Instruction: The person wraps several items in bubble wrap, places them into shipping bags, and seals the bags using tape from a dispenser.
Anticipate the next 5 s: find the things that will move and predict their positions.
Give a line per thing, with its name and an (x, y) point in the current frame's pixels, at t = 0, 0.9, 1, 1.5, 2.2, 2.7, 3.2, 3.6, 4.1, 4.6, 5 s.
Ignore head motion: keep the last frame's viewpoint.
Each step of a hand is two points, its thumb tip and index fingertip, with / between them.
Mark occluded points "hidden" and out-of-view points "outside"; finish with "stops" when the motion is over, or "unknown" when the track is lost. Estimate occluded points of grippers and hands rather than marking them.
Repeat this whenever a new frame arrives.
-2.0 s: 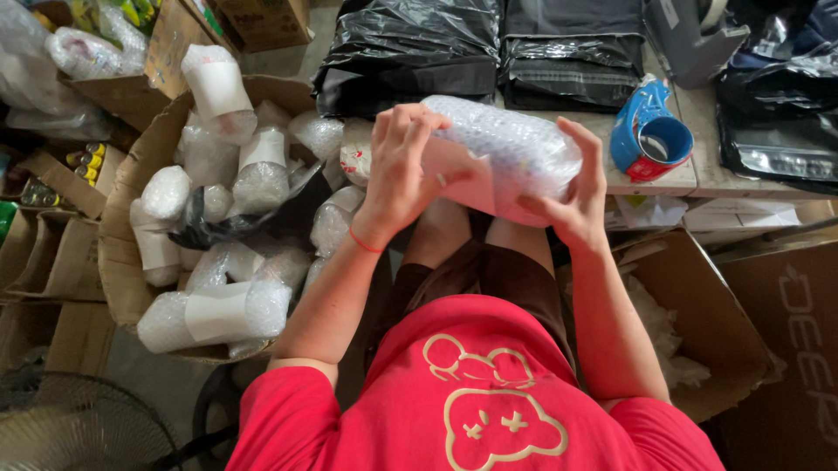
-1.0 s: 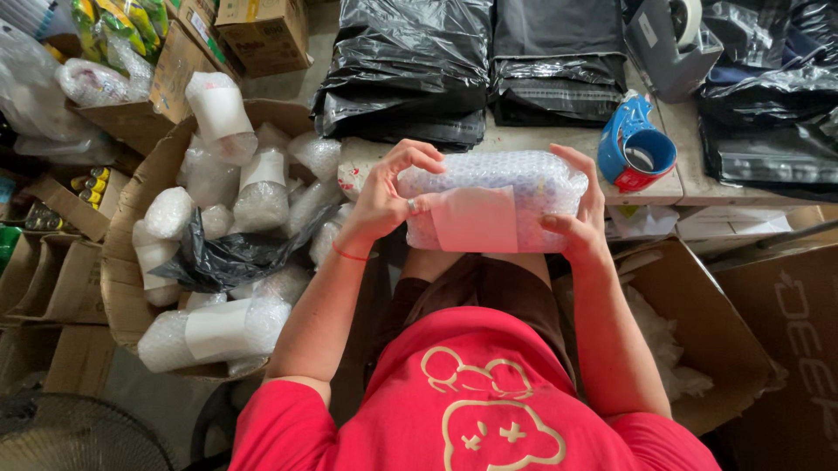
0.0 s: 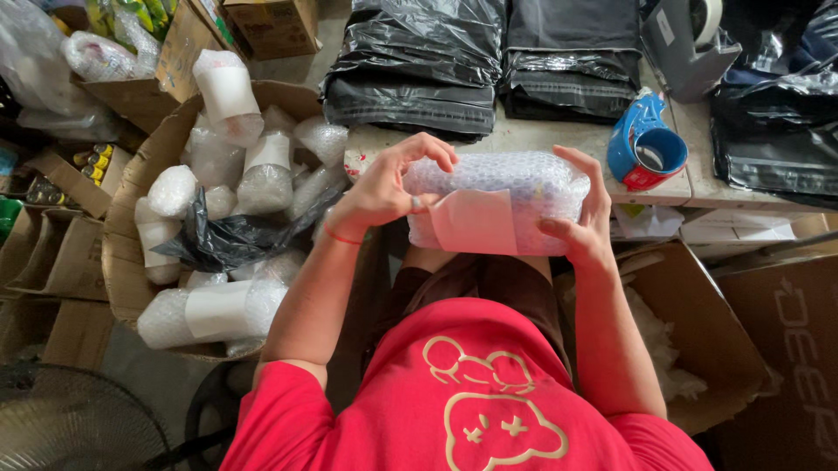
bubble-wrapped rectangular package: (498, 201) (459, 270) (479, 241) (544, 132) (512, 248) (514, 256) (584, 147) (691, 132) (617, 116) (631, 112) (660, 119)
white paper label: (473, 221) (427, 305) (448, 287) (490, 217) (519, 176) (429, 168) (408, 199) (416, 192) (396, 187) stops
black plastic shipping bag: (572, 52) (572, 52) (572, 52) (572, 52) (572, 52) (572, 52) (572, 52) (572, 52) (572, 52) (582, 1) outside
left hand: (434, 207)/(445, 176) (475, 213)/(490, 203) (473, 206)/(475, 187) (475, 217)/(506, 212) (493, 174)/(498, 160) (397, 162)/(406, 114) (388, 188)/(406, 161) (398, 186)/(401, 160) (545, 79)/(538, 87) (539, 89)/(546, 66) (534, 73)/(533, 73)
right hand: (545, 224)/(559, 149) (491, 266)/(478, 205) (521, 241)/(511, 184) (611, 183)/(646, 127) (588, 299)/(590, 209) (589, 263)/(568, 189) (650, 188)/(628, 148) (732, 196)/(722, 156) (616, 156)/(686, 149) (645, 153)/(693, 150) (701, 173)/(695, 149)

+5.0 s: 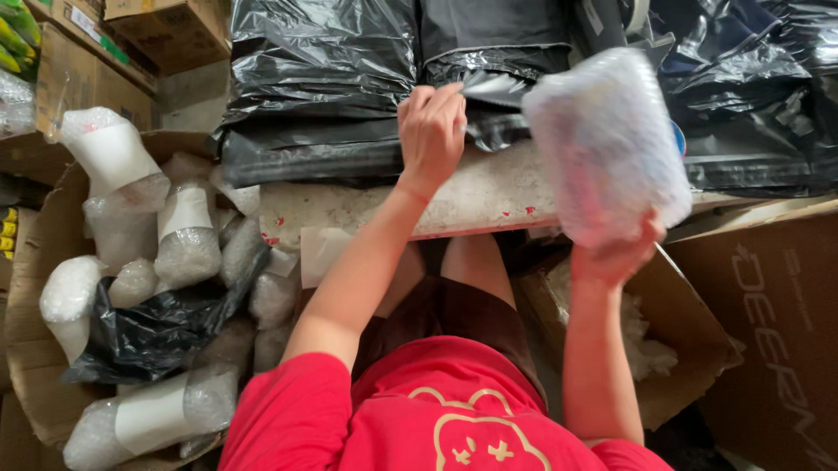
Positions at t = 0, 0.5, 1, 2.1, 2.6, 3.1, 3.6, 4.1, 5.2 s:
bubble-wrapped rectangular package: (608, 147) (545, 214) (520, 215) (485, 204) (461, 245) (527, 190) (505, 182) (498, 239) hidden
black plastic shipping bag: (495, 76) (496, 110) (501, 154) (494, 169) (467, 225) (491, 335) (478, 411) outside hidden
left hand: (462, 107)/(461, 106) (423, 129)/(419, 132) (433, 181)/(439, 128) (446, 201)/(430, 161) (422, 210)/(415, 164) (479, 280)/(451, 243) (441, 251)/(428, 206) (418, 286)/(414, 268) (452, 257)/(454, 262)
right hand: (656, 214)/(648, 175) (638, 234)/(602, 203) (608, 224)/(549, 211) (542, 264)/(546, 256) (523, 254)/(529, 258) (600, 220)/(580, 197) (552, 289)/(565, 267) (564, 273)/(567, 270) (700, 339)/(721, 333)

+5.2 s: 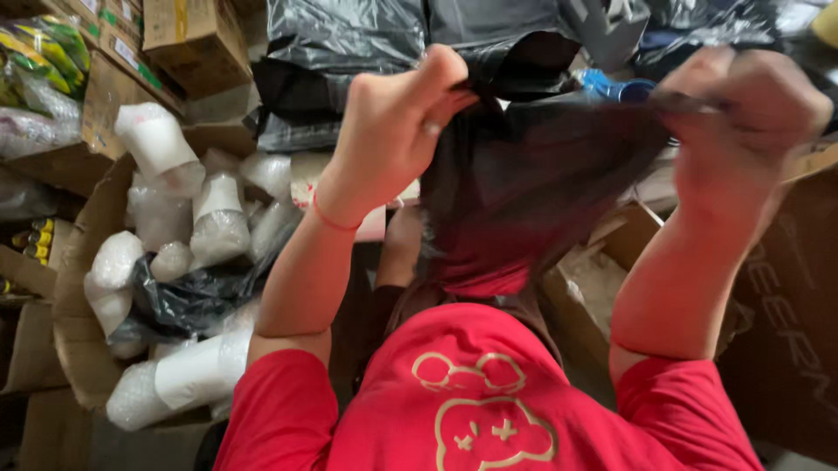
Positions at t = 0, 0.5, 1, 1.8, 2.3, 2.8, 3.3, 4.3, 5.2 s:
black plastic shipping bag: (524, 190) (524, 167) (506, 131) (491, 102) (487, 86) (473, 92) (476, 99) (460, 97) (473, 94)
blue tape dispenser with red tape: (618, 89) (618, 89) (618, 89) (618, 89) (618, 89) (618, 89) (618, 89) (618, 89) (525, 45)
left hand: (457, 103)/(458, 95) (387, 65)/(391, 69) unknown
right hand: (662, 146)/(678, 140) (660, 78)/(672, 75) unknown

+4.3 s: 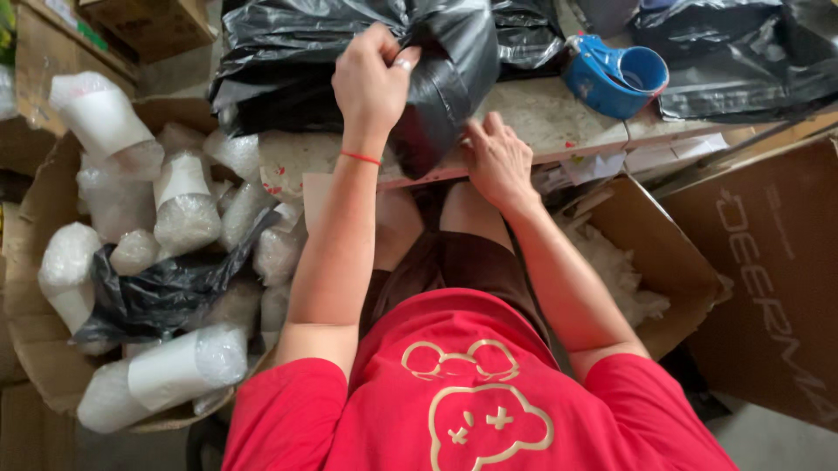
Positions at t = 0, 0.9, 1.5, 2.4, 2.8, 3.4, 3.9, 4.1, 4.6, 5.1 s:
black plastic shipping bag: (448, 79) (431, 104) (410, 141) (419, 139) (395, 144) (386, 154) (379, 181) stops
blue tape dispenser with red tape: (615, 76) (529, 24) (509, 64) (478, 50) (483, 52) (531, 30) (511, 39) (512, 37) (502, 39) (502, 39)
left hand: (416, 52)/(394, 65) (475, 126)/(459, 107) (469, 125)/(443, 116) (512, 136)/(508, 136) (501, 131)/(496, 122) (441, 73)/(446, 66) (440, 47)/(455, 49) (421, 29)/(439, 39) (404, 31)/(441, 38) (436, 40)/(405, 27)
right hand: (485, 136)/(489, 118) outside (503, 61)/(538, 52) (478, 13)/(494, 6) (503, 3)/(511, 0) outside/(572, 1) outside/(543, 9) outside/(553, 18) outside outside/(551, 27)

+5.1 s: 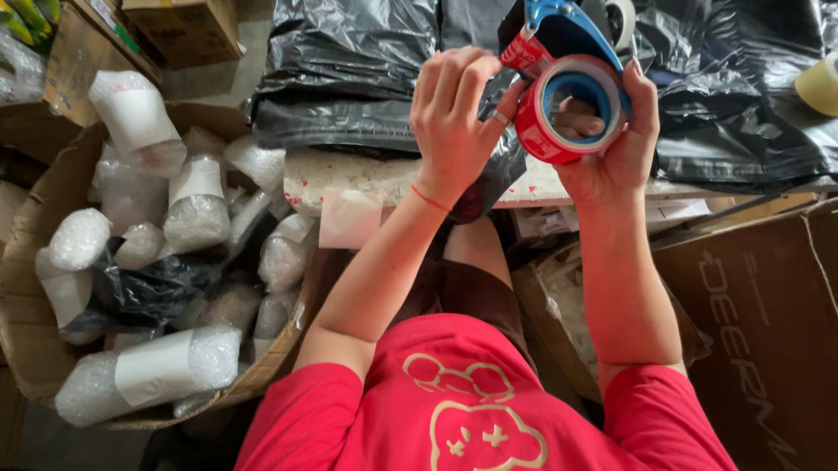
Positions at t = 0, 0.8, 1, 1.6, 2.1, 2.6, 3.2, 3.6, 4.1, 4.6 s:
blue tape dispenser with red tape: (563, 85) (560, 94) (559, 95) (561, 96) (562, 100) (560, 105) (561, 111) stops
left hand: (515, 76)/(494, 61) (516, 85)/(501, 53) (510, 85)/(502, 53) (509, 83)/(497, 45) (511, 100)/(509, 55) (508, 100)/(502, 59) (505, 101)/(505, 83) (502, 98)/(503, 84) (497, 100)/(499, 87) (512, 112)/(502, 78)
right hand: (641, 65)/(605, 82) (629, 82)/(595, 90) (629, 82)/(596, 90) (628, 87)/(592, 95) (629, 89)/(596, 94) (631, 96)/(590, 102) (629, 100)/(590, 106) (627, 101)/(593, 105) (622, 103)/(585, 108) (624, 105)/(588, 112)

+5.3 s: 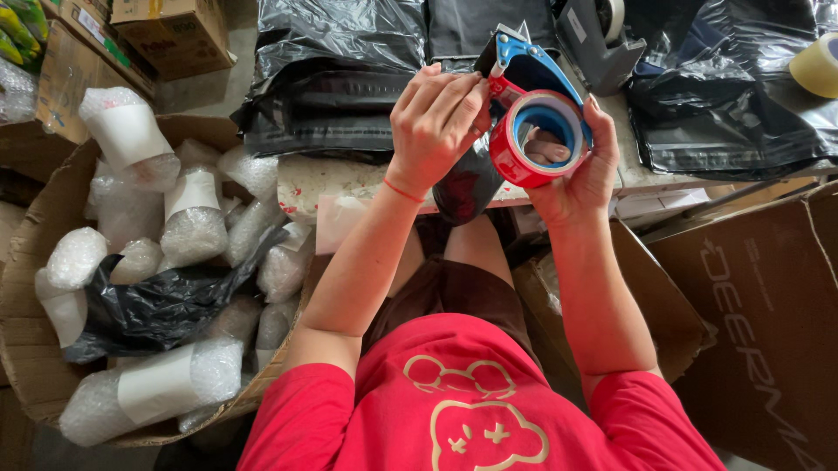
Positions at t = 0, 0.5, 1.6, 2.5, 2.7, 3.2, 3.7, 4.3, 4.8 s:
blue tape dispenser with red tape: (536, 111) (556, 113) (547, 185) (540, 197) (538, 197) (543, 193) (523, 194) (521, 201) (524, 223)
left hand: (481, 100)/(485, 81) (480, 95)/(481, 88) (479, 173)/(496, 156) (482, 170)/(505, 161) (496, 169)/(511, 161) (493, 160)/(490, 140) (471, 149)/(472, 140) (457, 136)/(466, 131) (458, 147)/(459, 147)
right hand: (598, 101)/(562, 106) (619, 111)/(583, 113) (608, 180)/(573, 177) (602, 192)/(558, 196) (600, 191)/(559, 195) (606, 189)/(557, 185) (584, 190)/(545, 195) (584, 196)/(551, 206) (587, 203)/(563, 221)

